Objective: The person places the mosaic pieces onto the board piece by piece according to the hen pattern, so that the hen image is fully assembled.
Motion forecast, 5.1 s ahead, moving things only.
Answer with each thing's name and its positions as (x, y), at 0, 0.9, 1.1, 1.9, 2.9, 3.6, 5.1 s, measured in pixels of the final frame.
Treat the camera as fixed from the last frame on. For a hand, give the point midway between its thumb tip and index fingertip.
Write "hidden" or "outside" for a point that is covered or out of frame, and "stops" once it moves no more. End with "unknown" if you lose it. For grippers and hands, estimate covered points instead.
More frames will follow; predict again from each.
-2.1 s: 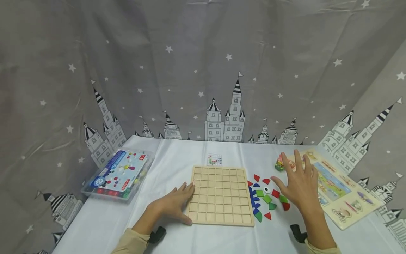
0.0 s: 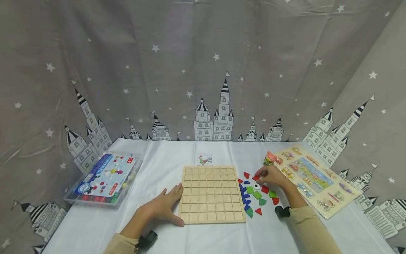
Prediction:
red quarter-circle mosaic piece: (256, 178) (239, 177) (235, 176) (214, 175) (196, 176) stops
right hand: (247, 179) (232, 176) (227, 176) (205, 176) (190, 177) (189, 178) (209, 177)

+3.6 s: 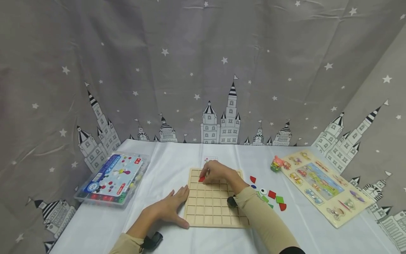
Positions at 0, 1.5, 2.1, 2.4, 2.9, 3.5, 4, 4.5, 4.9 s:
white eye mosaic piece: (263, 190) (263, 190) (263, 190) (263, 190) (263, 190) (264, 189) (263, 187) (261, 186) (248, 182)
right hand: (195, 180) (215, 180) (236, 183) (245, 186) (253, 190) (253, 188) (252, 187) (250, 186) (238, 182)

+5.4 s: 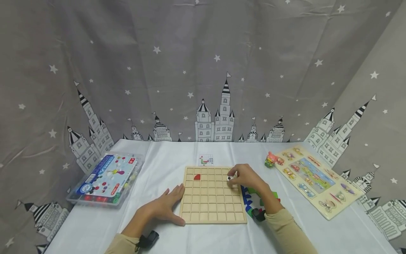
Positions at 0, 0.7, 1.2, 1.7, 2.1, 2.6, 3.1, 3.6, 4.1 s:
white eye mosaic piece: (229, 179) (212, 179) (203, 179) (199, 181) stops
right hand: (220, 180) (204, 180) (194, 180) (190, 183) (189, 184) (188, 185) (188, 185) (188, 185) (200, 181)

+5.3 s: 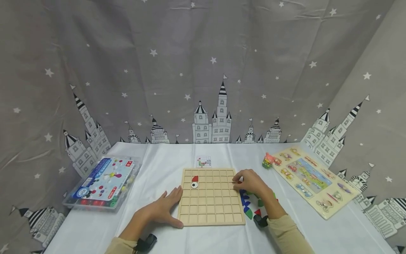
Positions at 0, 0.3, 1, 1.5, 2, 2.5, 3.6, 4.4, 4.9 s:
red triangle mosaic piece: hidden (239, 181) (240, 181) (241, 180) (241, 180) (241, 179) (223, 180) (198, 182) (188, 185)
right hand: (226, 183) (229, 182) (231, 183) (232, 182) (232, 182) (232, 181) (214, 180) (190, 183) (180, 186)

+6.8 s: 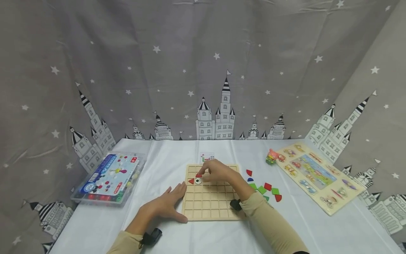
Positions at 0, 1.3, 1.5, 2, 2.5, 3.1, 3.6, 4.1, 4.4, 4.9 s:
light green square mosaic piece: (253, 186) (253, 186) (253, 186) (253, 186) (253, 186) (253, 186) (253, 185) (253, 186) (253, 185) (243, 182)
right hand: (193, 178) (190, 179) (199, 178) (221, 180) (240, 183) (243, 185) (245, 186) (245, 186) (244, 185) (234, 183)

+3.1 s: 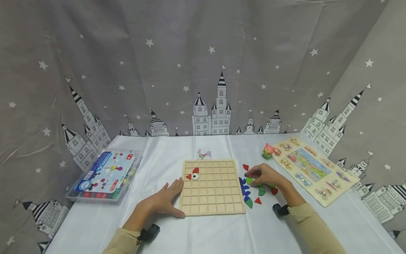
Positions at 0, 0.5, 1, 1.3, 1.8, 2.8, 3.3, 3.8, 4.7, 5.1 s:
light green square mosaic piece: (249, 181) (250, 180) (250, 181) (250, 180) (240, 177) (213, 178) (201, 180) (196, 182) stops
right hand: (240, 180) (241, 181) (241, 181) (241, 180) (231, 178) (204, 179) (193, 181) (189, 183) stops

